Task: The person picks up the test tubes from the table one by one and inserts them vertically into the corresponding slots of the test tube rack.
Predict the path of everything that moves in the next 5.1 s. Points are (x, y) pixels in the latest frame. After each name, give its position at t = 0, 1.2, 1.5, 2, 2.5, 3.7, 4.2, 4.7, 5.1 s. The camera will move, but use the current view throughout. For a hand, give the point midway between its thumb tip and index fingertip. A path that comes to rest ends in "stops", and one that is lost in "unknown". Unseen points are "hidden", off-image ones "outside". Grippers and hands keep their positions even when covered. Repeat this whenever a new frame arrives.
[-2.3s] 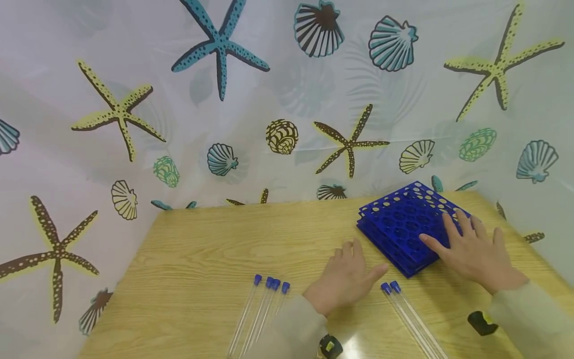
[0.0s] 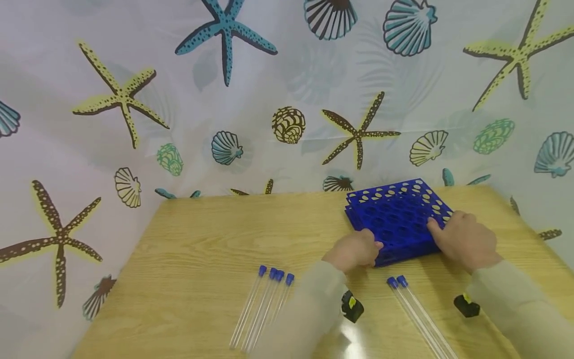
blue test tube rack: (401, 221) (377, 223) (370, 224) (356, 226) (344, 226) (338, 227) stops
left hand: (374, 247) (338, 238) (329, 240) (311, 239) (300, 241) stops
right hand: (439, 221) (423, 232) (414, 233) (399, 235) (387, 235) (380, 237) (380, 237) (387, 241) (397, 252)

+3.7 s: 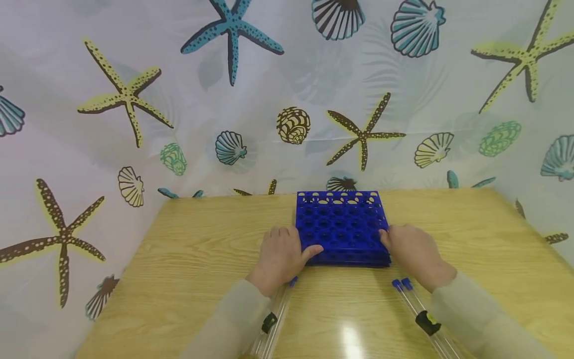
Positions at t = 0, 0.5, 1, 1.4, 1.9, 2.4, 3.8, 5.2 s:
clear test tube with blue cap: (430, 318) (430, 318) (430, 318) (430, 318) (430, 318) (430, 318) (436, 300) (412, 228)
right hand: (385, 239) (385, 239) (393, 244) (402, 255) (411, 279) (415, 292) (415, 274) (407, 211)

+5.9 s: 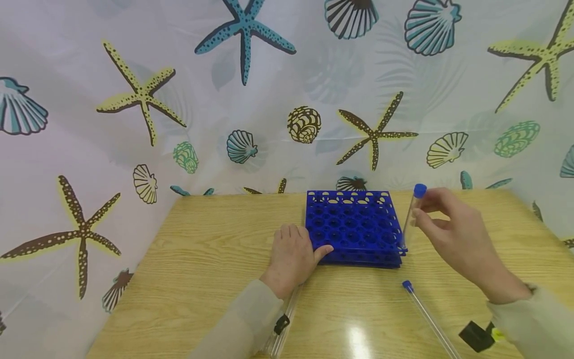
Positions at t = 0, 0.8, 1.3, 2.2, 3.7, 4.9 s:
clear test tube with blue cap: (411, 219) (406, 225) (405, 230) stops
right hand: (409, 207) (404, 213) (403, 218) (404, 223) (417, 246) (414, 291)

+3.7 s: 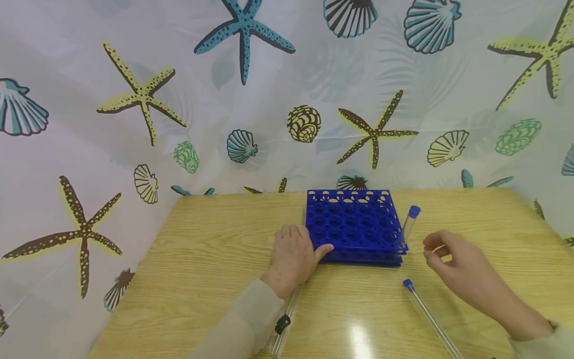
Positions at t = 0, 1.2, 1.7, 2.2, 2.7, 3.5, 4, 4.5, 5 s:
clear test tube with blue cap: (434, 323) (434, 323) (436, 325) (436, 322) (439, 304) (438, 268) (436, 243) (430, 218) (424, 203)
right hand: (417, 245) (415, 290) (414, 297) (416, 295) (420, 274) (421, 240) (424, 219) (427, 203) (422, 192)

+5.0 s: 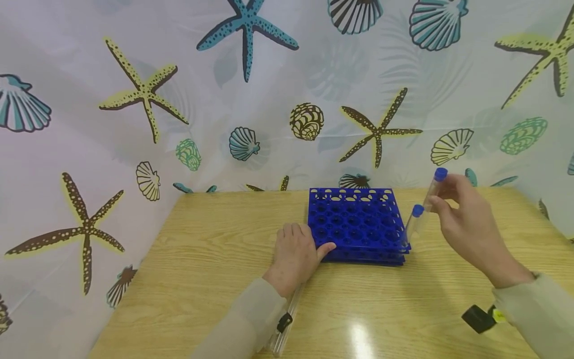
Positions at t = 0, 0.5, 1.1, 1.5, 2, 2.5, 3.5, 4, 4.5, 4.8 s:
clear test tube with blue cap: (429, 202) (417, 201) (411, 207) (408, 210) (406, 213) (403, 218) stops
right hand: (426, 192) (417, 190) (411, 197) (411, 201) (408, 206) (402, 211) (405, 225) (401, 242) (396, 247) (395, 246)

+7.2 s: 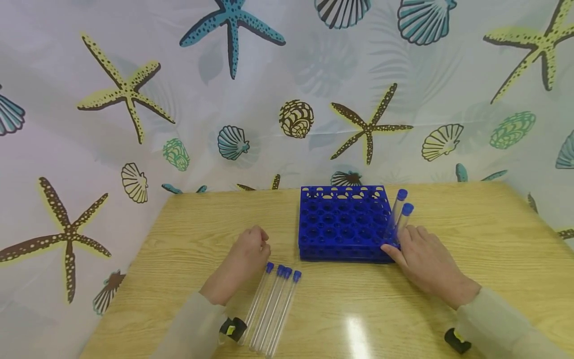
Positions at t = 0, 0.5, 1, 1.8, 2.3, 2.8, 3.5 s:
clear test tube with blue cap: (255, 304) (255, 304) (255, 304) (251, 304) (251, 294) (256, 282) (274, 261)
left hand: (270, 240) (259, 271) (264, 275) (264, 275) (264, 267) (270, 253) (286, 238)

